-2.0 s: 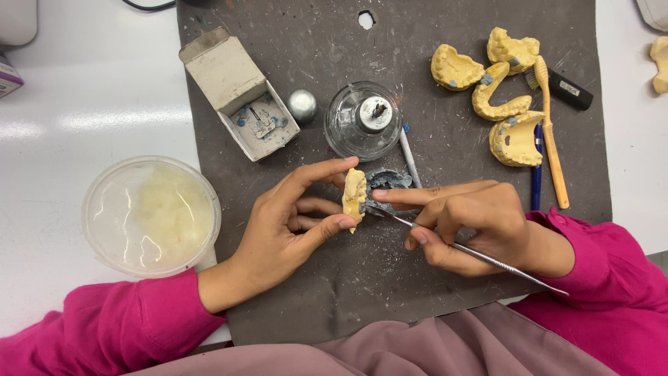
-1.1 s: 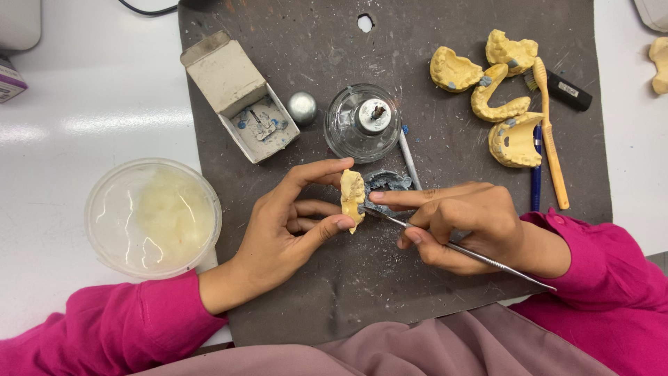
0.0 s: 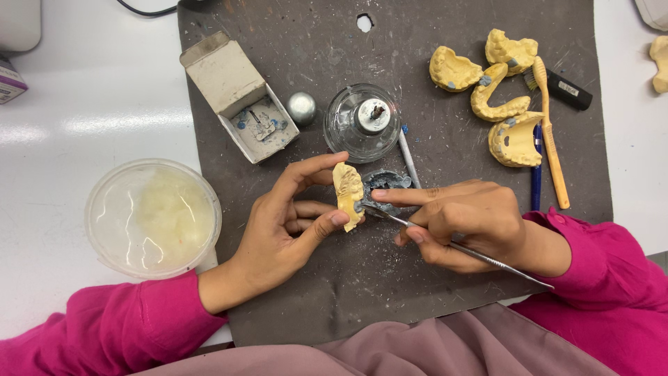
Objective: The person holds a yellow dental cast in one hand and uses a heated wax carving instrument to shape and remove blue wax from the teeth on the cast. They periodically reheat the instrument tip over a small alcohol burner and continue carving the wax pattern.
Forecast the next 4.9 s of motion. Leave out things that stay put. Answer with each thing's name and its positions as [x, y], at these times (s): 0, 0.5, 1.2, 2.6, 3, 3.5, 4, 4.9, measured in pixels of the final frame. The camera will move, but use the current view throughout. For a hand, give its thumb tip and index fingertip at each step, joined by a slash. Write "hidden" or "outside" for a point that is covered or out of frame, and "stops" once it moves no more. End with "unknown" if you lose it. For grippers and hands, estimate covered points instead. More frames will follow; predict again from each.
yellow partial dental cast with blue wax: [349, 194] [347, 195] [346, 195] [340, 198] [342, 196] [343, 194] [334, 201] [332, 206]
metal wax carving instrument: [456, 245] [455, 245] [454, 247] [452, 253] [453, 254] [458, 258] [470, 185] [457, 170]
left hand: [343, 218]/[338, 156] [340, 216]/[335, 154] [339, 218]/[331, 158] [340, 221]/[320, 164] [340, 218]/[327, 157] [337, 214]/[332, 155] [337, 214]/[310, 182] [338, 215]/[306, 197]
right hand: [411, 220]/[444, 238] [411, 221]/[442, 238] [410, 226]/[436, 239] [404, 234]/[426, 239] [405, 233]/[428, 241] [407, 239]/[437, 247] [445, 171]/[465, 153] [442, 161]/[463, 149]

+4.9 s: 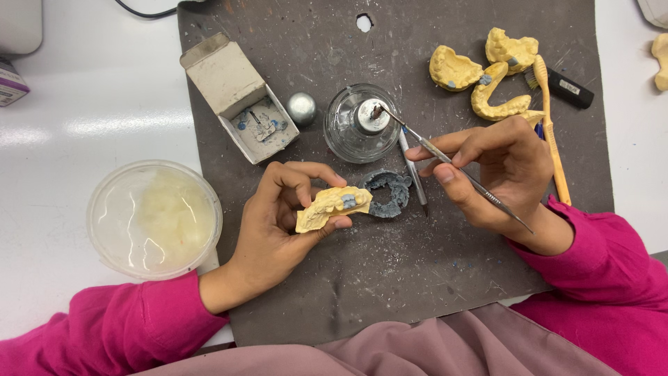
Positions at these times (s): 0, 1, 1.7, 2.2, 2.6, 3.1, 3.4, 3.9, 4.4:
yellow partial dental cast with blue wax: [333, 206] [331, 204] [331, 203] [332, 203] [334, 203] [342, 213] [346, 219] stops
metal wax carving instrument: [457, 169] [444, 242] [423, 239] [439, 222] [444, 178] [488, 201] [500, 204] [499, 217] [500, 214]
left hand: [338, 215]/[307, 197] [339, 214]/[307, 196] [339, 215]/[307, 198] [339, 214]/[308, 195] [339, 213]/[310, 190] [347, 223]/[320, 204] stops
right hand: [442, 161]/[463, 148] [417, 210]/[438, 218] [399, 213]/[417, 216] [416, 198]/[432, 206] [413, 167]/[436, 160] [450, 213]/[452, 190] [454, 222]/[442, 197] [438, 235]/[437, 204] [439, 227]/[437, 199]

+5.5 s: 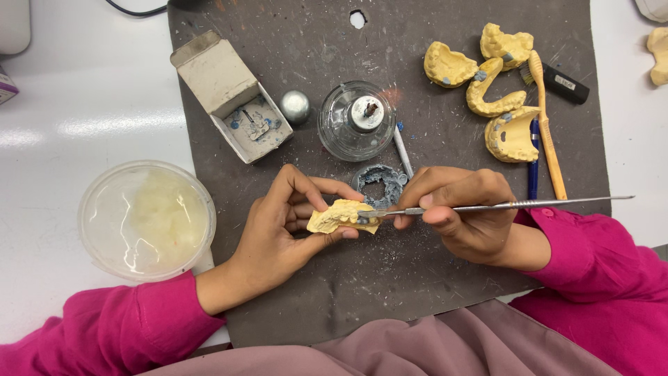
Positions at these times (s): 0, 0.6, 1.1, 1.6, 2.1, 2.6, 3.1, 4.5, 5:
yellow partial dental cast with blue wax: [342, 216] [343, 215] [344, 215] [344, 214] [345, 214] [345, 215] [344, 216] [329, 202] [330, 199]
metal wax carving instrument: [496, 206] [498, 212] [498, 207] [496, 202] [497, 202] [497, 201] [497, 199] [488, 133] [482, 128]
left hand: [345, 226]/[317, 204] [345, 225]/[317, 199] [344, 224]/[317, 199] [345, 224]/[320, 200] [344, 225]/[318, 198] [346, 227]/[320, 200] [344, 227]/[319, 199] [334, 211]/[299, 196] [332, 210]/[300, 188]
right hand: [437, 219]/[435, 196] [439, 223]/[440, 200] [438, 216]/[438, 196] [437, 212]/[439, 196] [438, 210]/[438, 196] [438, 210]/[442, 194] [442, 210]/[442, 193] [449, 123]/[468, 113] [447, 119]/[465, 109]

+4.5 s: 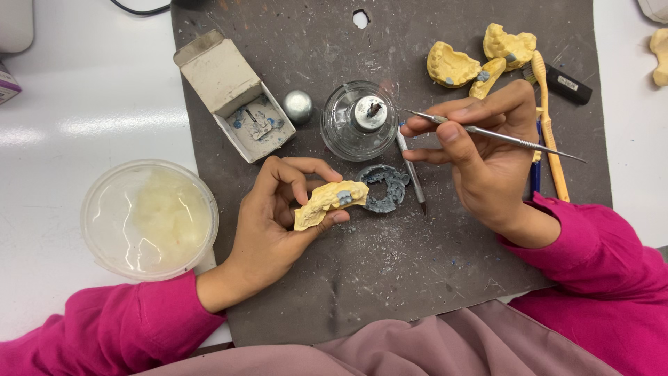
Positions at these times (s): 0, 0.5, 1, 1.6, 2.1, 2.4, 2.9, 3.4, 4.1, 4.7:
metal wax carving instrument: [491, 134] [484, 128] [488, 117] [461, 115] [437, 122] [433, 123] [433, 115] [426, 121] [473, 97] [505, 197]
ring-shaped lump of blue wax: [381, 188] [381, 188] [381, 188] [378, 197] [372, 213] [372, 211] [372, 211] [373, 207] [379, 196] [379, 196]
left hand: [336, 211]/[301, 195] [333, 209]/[302, 188] [333, 204]/[305, 172] [334, 210]/[308, 174] [335, 211]/[309, 175] [337, 211]/[312, 177] [339, 211]/[315, 177] [338, 209]/[316, 178] [339, 213]/[314, 185] [342, 219]/[316, 199]
right hand: [451, 123]/[470, 113] [449, 119]/[468, 109] [465, 118]/[464, 111] [434, 131]/[434, 126] [419, 138]/[418, 139] [412, 144]/[411, 145] [406, 142]/[408, 144] [416, 131]/[413, 135] [468, 93]/[463, 98] [445, 207]/[440, 186]

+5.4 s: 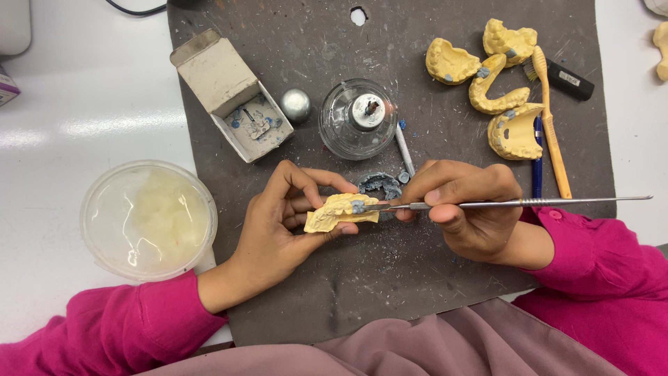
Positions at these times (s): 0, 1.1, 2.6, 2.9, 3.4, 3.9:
metal wax carving instrument: [506, 203] [510, 235] [513, 245] [513, 260] [480, 289] [474, 292]
right hand: [443, 216]/[441, 190] [440, 243]/[431, 219] [437, 249]/[431, 220] [434, 255]/[436, 226] [409, 276]/[433, 235] [414, 289]/[431, 241]

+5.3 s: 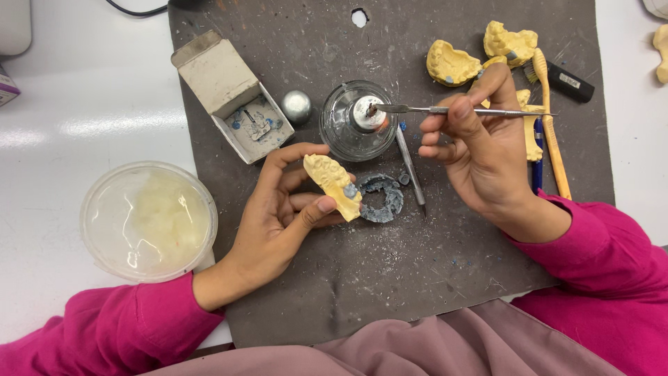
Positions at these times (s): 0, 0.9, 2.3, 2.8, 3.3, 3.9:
metal wax carving instrument: [464, 111] [459, 107] [450, 239] [449, 237] [452, 237] [453, 240]
left hand: [328, 200]/[321, 149] [331, 204]/[322, 139] [334, 216]/[311, 167] stops
right hand: [463, 106]/[473, 106] [462, 97]/[463, 103] [404, 226]/[427, 226] [405, 222]/[428, 224] [405, 219]/[430, 222] [410, 227]/[436, 225]

